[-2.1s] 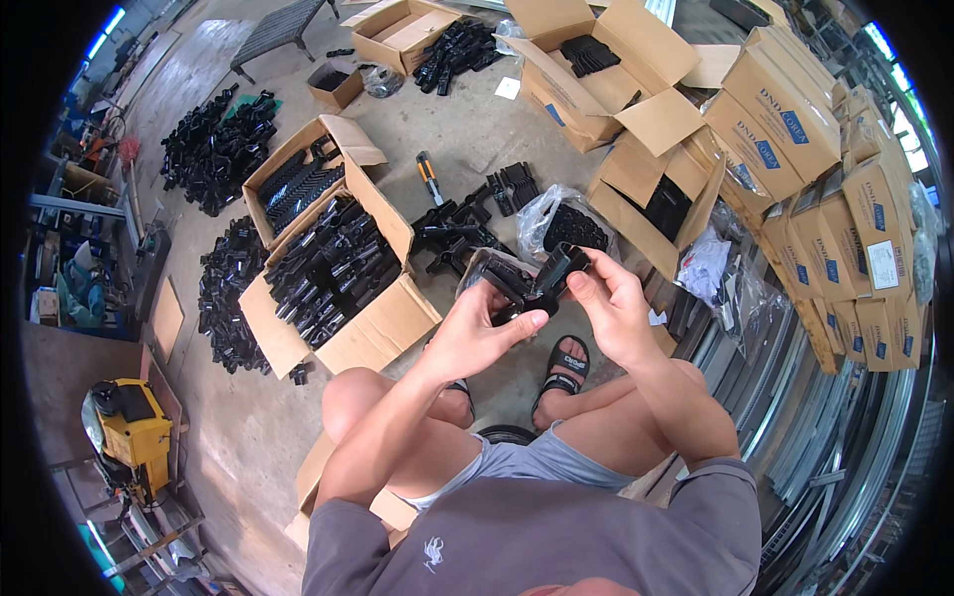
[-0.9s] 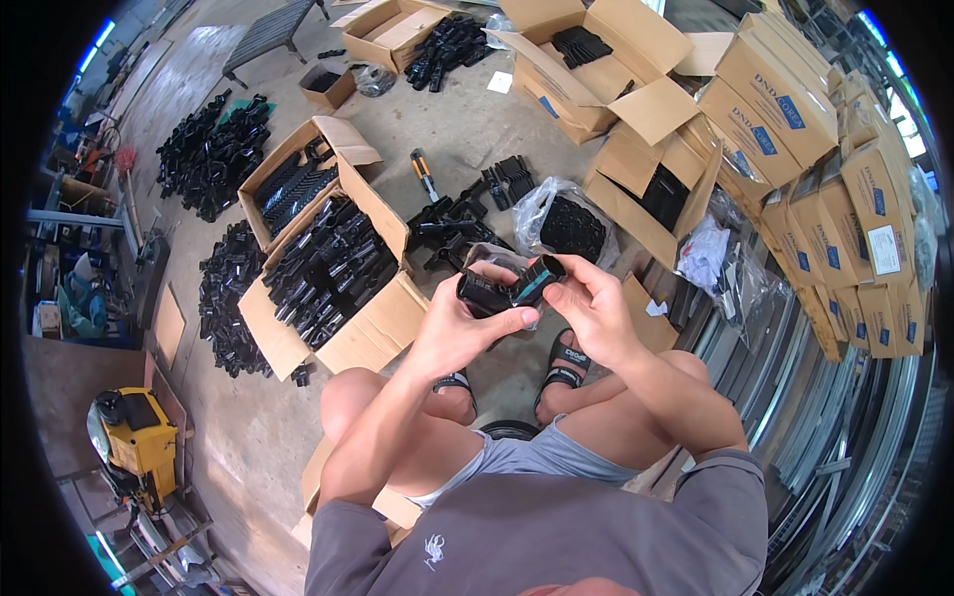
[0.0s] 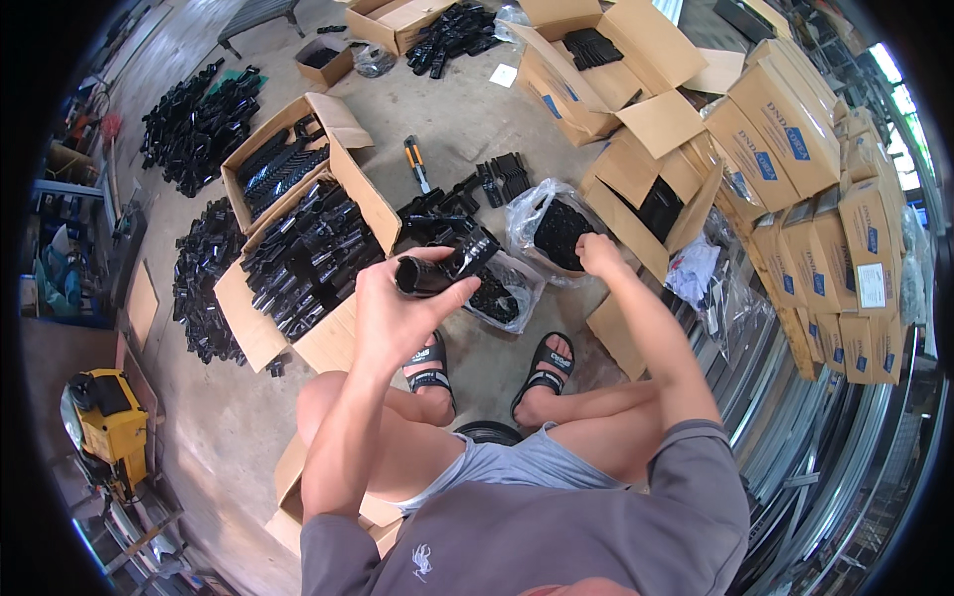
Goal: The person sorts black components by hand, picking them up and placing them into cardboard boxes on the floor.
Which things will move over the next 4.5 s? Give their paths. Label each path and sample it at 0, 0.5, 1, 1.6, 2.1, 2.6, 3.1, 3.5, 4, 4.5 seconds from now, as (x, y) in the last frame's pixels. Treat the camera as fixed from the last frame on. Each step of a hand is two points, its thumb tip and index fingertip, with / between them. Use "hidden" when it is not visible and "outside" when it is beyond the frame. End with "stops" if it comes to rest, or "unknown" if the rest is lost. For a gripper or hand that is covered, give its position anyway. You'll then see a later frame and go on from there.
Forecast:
black metal pipe joint: (447, 267) (462, 262) (459, 250) (422, 274) (449, 282) (463, 281) (452, 277) (464, 284) (469, 281) (469, 277)
left hand: (468, 286)/(447, 258) (470, 285)/(453, 258) (464, 281)/(442, 256) (424, 272)/(438, 250) (472, 306)/(457, 268) (481, 307)/(463, 267) (472, 295)/(456, 263) (474, 301)/(455, 269) stops
right hand: (578, 250)/(578, 246) (584, 256)/(583, 255) (553, 224)/(553, 214) (472, 278)/(488, 267) (491, 279)/(494, 265) (499, 285)/(492, 265) (498, 296)/(481, 274) (508, 279)/(494, 264) (496, 280)/(497, 259) (499, 278)/(501, 262)

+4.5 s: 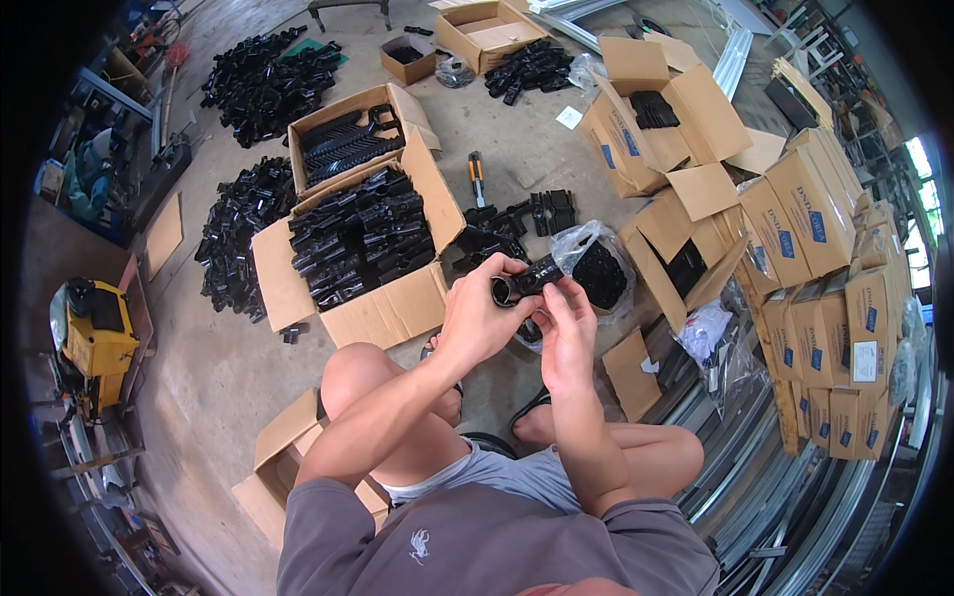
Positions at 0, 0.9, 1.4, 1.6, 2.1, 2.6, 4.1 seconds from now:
black metal pipe joint: (526, 282) (568, 314) (550, 309) (546, 297) (536, 305) (536, 362) (546, 329)
small black fastener: hidden hidden hidden (592, 249) (533, 285) hidden hidden
left hand: (536, 300)/(518, 273) (557, 334)/(552, 302) (532, 333)/(530, 298) (527, 321)/(527, 287) (526, 321)/(526, 290) (527, 372)/(532, 344) (549, 345)/(541, 318)
right hand: (553, 287)/(554, 276) (538, 330)/(544, 327) (576, 269)/(576, 261) (602, 254)/(603, 237) (549, 304)/(538, 290) (548, 360)/(545, 347) (558, 331)/(550, 311)

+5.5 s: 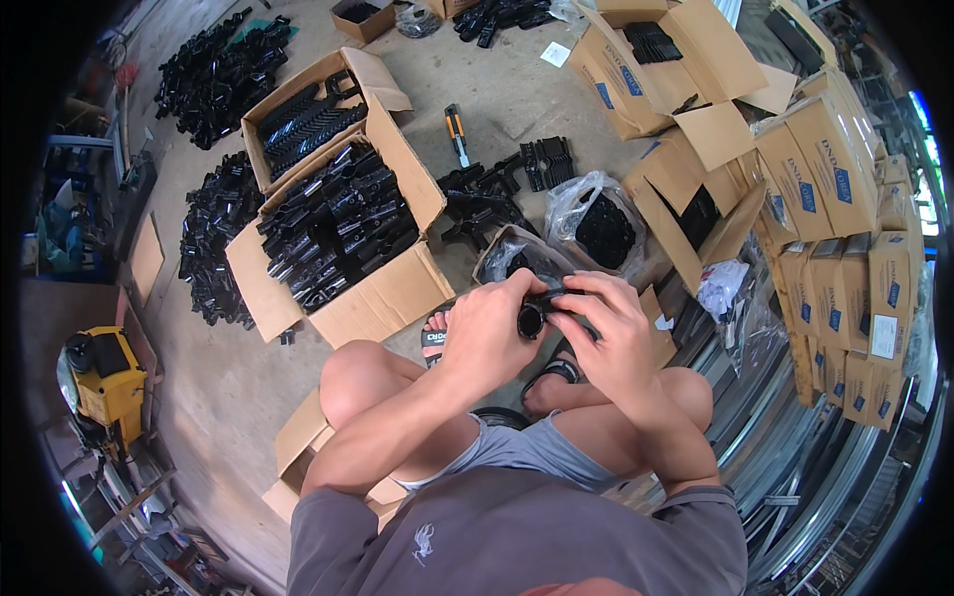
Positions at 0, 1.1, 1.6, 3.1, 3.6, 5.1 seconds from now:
black metal pipe joint: (537, 311) (537, 315) (548, 315) (554, 308) (558, 313) (532, 324)
right hand: (563, 317)/(566, 302) (564, 321)/(562, 304) (567, 320)/(562, 306) (574, 316)/(569, 300) (577, 322)/(570, 303) (553, 339)/(554, 307)

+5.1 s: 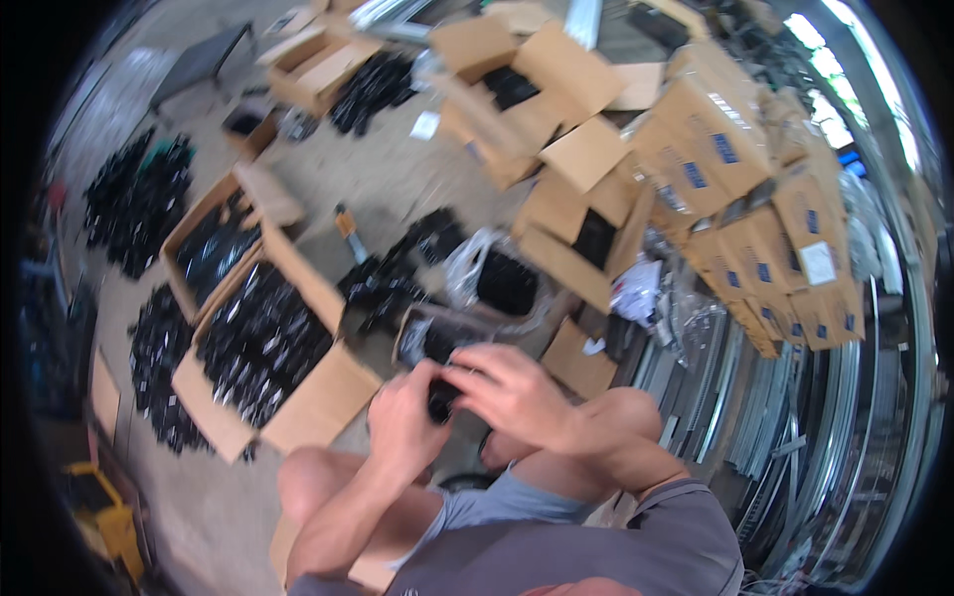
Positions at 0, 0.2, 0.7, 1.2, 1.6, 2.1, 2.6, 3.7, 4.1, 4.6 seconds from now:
black metal pipe joint: (444, 393) (446, 392) (443, 390) (449, 396) (455, 395) (453, 395) (453, 376) (454, 365) stops
left hand: (452, 404)/(440, 376) (456, 399)/(444, 373) (456, 400)/(444, 373) (459, 402)/(451, 375) (466, 404)/(452, 378) (465, 404)/(452, 377) (472, 396)/(454, 366) (459, 358)/(454, 349) (458, 357)/(452, 351) (465, 366)/(462, 356)
right hand: (467, 401)/(456, 373) (469, 397)/(462, 380) (469, 397)/(465, 380) (471, 395)/(468, 385) (477, 395)/(472, 384) (474, 395)/(475, 384) (485, 366)/(484, 338) (487, 359)/(475, 348) (484, 364)/(473, 358) (487, 361)/(474, 361)

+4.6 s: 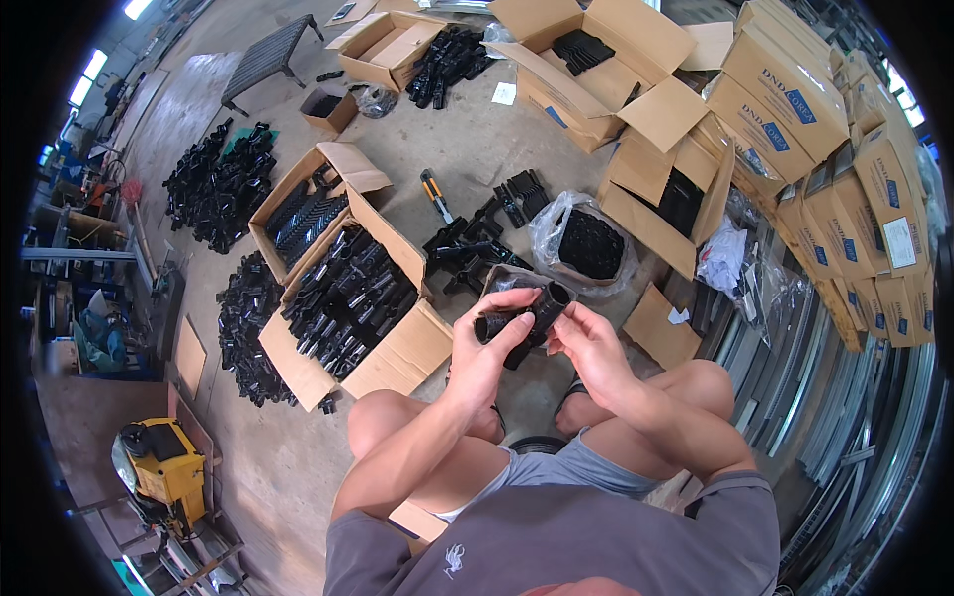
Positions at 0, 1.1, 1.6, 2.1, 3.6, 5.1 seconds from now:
black metal pipe joint: (525, 322) (535, 328) (531, 295) (525, 355) (550, 332) (547, 337)
left hand: (531, 318)/(529, 309) (537, 322)/(537, 305) (510, 289)/(516, 268) (548, 370)/(551, 322) (553, 359)/(547, 323) (561, 379)/(547, 303)
right hand: (557, 315)/(544, 316) (566, 304)/(558, 337) (529, 336)/(542, 286) (557, 359)/(524, 338) (559, 339)/(561, 302) (572, 339)/(573, 300)

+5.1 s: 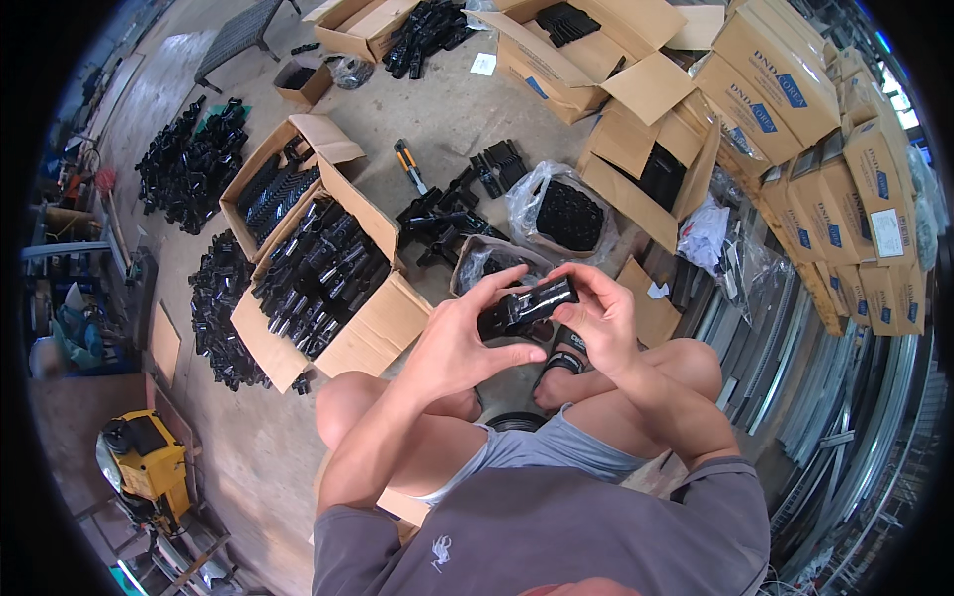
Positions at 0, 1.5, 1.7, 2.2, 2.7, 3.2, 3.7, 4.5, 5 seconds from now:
black metal pipe joint: (526, 308) (496, 280) (493, 277) (409, 253) (404, 251) (411, 254) (426, 273) (447, 286) (451, 293)
small black bolt: hidden hidden hidden hidden hidden (540, 186) (459, 262) hidden hidden
left hand: (541, 354)/(526, 273) (533, 300)/(508, 256) (525, 293)/(508, 257) (432, 260)/(429, 239) (426, 255)/(419, 239) (447, 265)/(429, 237) (473, 288)/(453, 260) (474, 296)/(478, 277) (474, 307)/(479, 284)
right hand: (552, 311)/(554, 271) (562, 290)/(553, 251) (554, 291)/(549, 252) (591, 208)/(590, 209) (574, 225)/(572, 228) (548, 190)/(547, 177) (487, 265)/(484, 255) (503, 325)/(483, 278) (513, 327)/(500, 288)

